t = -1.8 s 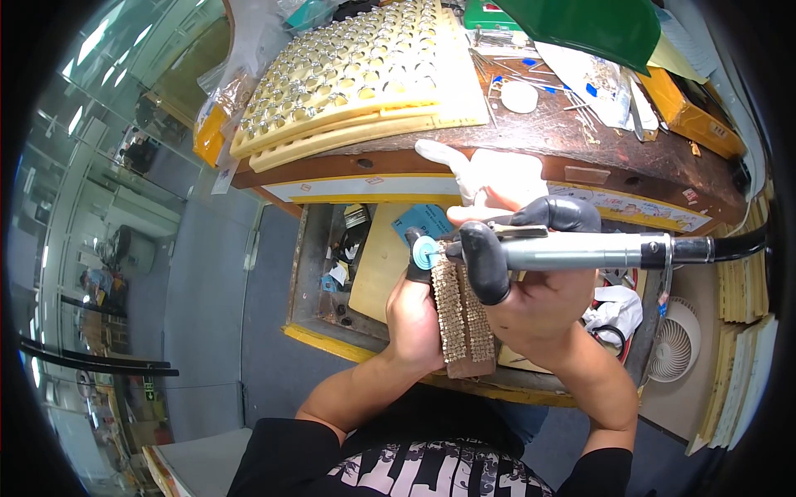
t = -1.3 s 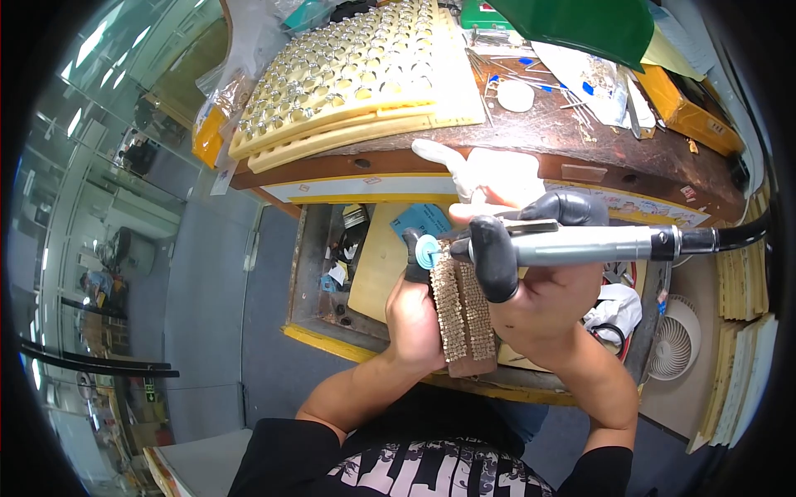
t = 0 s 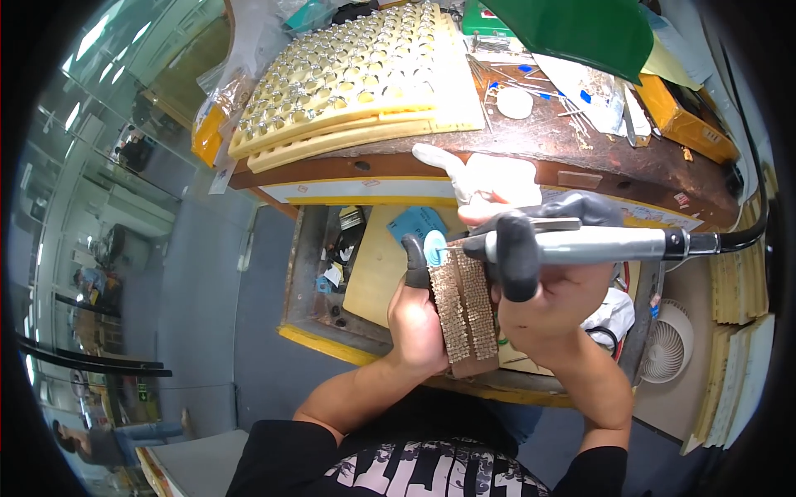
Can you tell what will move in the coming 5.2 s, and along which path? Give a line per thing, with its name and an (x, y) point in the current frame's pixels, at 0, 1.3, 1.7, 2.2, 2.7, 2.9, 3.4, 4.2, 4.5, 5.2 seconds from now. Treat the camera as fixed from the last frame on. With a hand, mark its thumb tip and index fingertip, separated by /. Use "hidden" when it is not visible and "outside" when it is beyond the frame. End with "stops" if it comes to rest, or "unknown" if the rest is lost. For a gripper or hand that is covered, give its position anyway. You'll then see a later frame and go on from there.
silver rotary handpiece with blue polishing wheel: (587, 245) (611, 215) (605, 213) (610, 241) (570, 241) (561, 244) stops
wooden block wrapped with gold chains: (463, 307) (436, 291) (428, 284) (430, 284) (447, 286) stops
left hand: (407, 247)/(473, 245) (402, 212)/(465, 243) (420, 202)/(468, 244) (354, 234)/(432, 224) (369, 237)/(441, 208) stops
right hand: (481, 233)/(491, 225) (500, 235)/(543, 197) (493, 232)/(537, 192) (491, 239)/(520, 215) (453, 238)/(464, 219) (444, 245)/(461, 228) (456, 239)/(454, 220) stops

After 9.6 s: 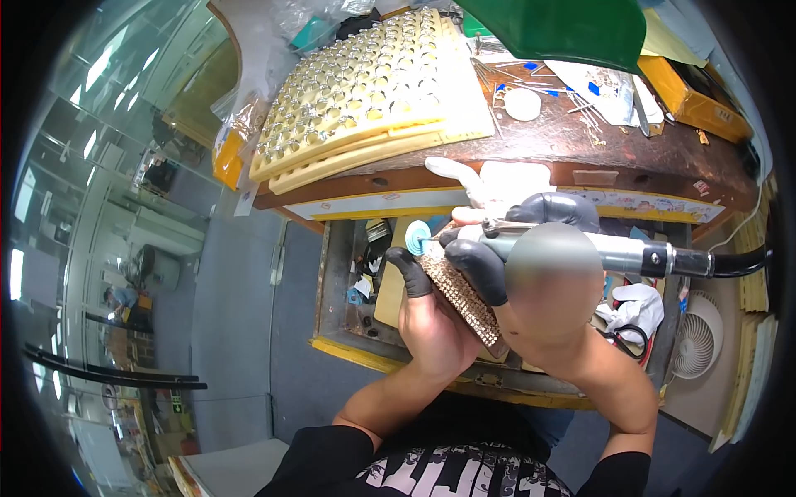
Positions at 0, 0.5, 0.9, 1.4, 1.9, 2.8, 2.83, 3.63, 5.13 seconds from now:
left hand: (391, 253)/(457, 216) (385, 255)/(465, 219) (400, 250)/(463, 215) (397, 251)/(472, 216) (404, 256)/(464, 217) (406, 258)/(459, 220) (404, 257)/(461, 219) (400, 253)/(463, 227) (409, 257)/(459, 228)
right hand: (470, 254)/(469, 233) (474, 251)/(487, 230) (479, 249)/(479, 232) (469, 262)/(487, 235) (467, 259)/(479, 235) stops

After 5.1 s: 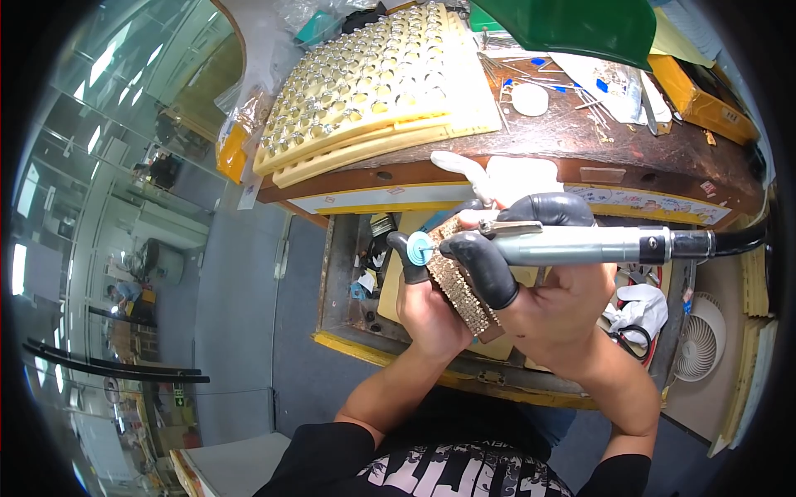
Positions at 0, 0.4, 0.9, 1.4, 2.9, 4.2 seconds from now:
silver rotary handpiece with blue polishing wheel: (568, 245) (566, 244) (573, 239) (578, 236) (597, 242) (587, 263)
right hand: (468, 259)/(486, 231) (465, 257)/(487, 231) (468, 253)/(491, 230) (474, 244)/(487, 222) (494, 235)/(502, 220) (479, 257)/(496, 239)

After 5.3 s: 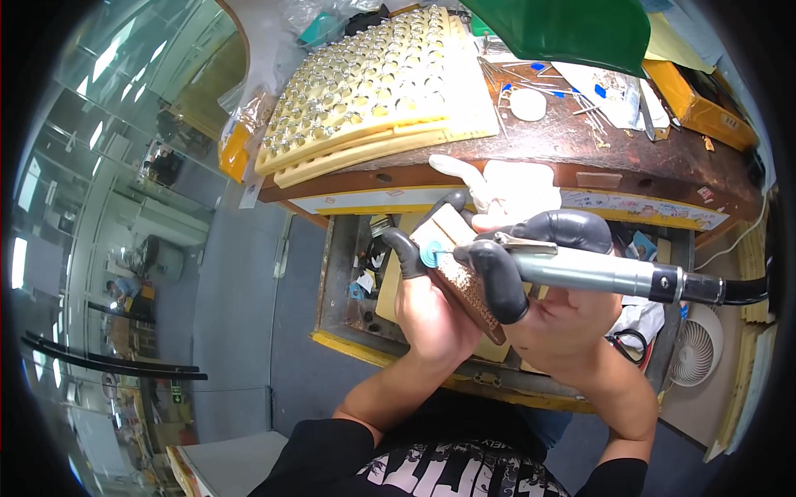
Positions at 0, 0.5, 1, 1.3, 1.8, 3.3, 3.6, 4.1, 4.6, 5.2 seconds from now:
silver rotary handpiece with blue polishing wheel: (585, 270) (579, 268) (586, 267) (590, 267) (587, 264) (592, 254) (589, 255) (589, 260) (599, 260) (599, 261)
right hand: (480, 263)/(496, 241) (484, 261)/(498, 247) (479, 259)/(496, 242) (486, 257)/(500, 242) (482, 259)/(496, 240) (490, 245)/(515, 234) (489, 245)/(513, 236) (492, 247)/(515, 241) (495, 254)/(514, 246) (495, 252)/(514, 249)

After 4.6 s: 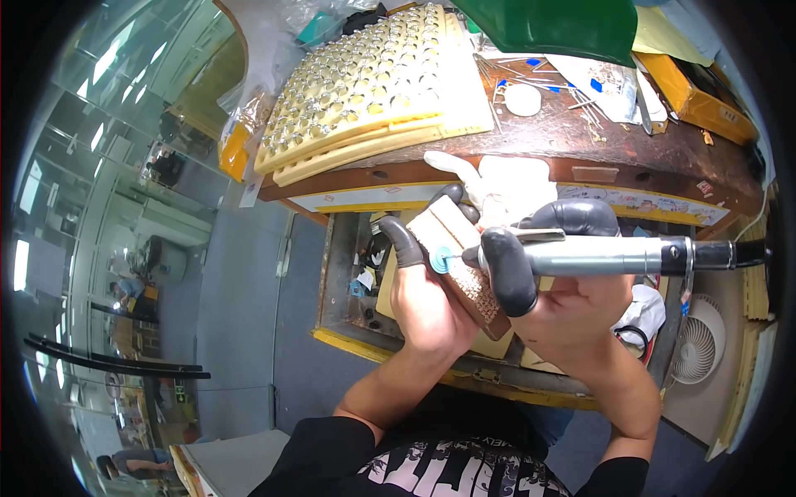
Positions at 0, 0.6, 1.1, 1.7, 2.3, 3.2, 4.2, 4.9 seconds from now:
left hand: (367, 232)/(443, 187) (368, 233)/(449, 189) (369, 231)/(449, 190) (392, 227)/(455, 192) (387, 230)/(454, 191) (419, 235)/(460, 203) (373, 232)/(456, 195) (380, 221)/(448, 180)

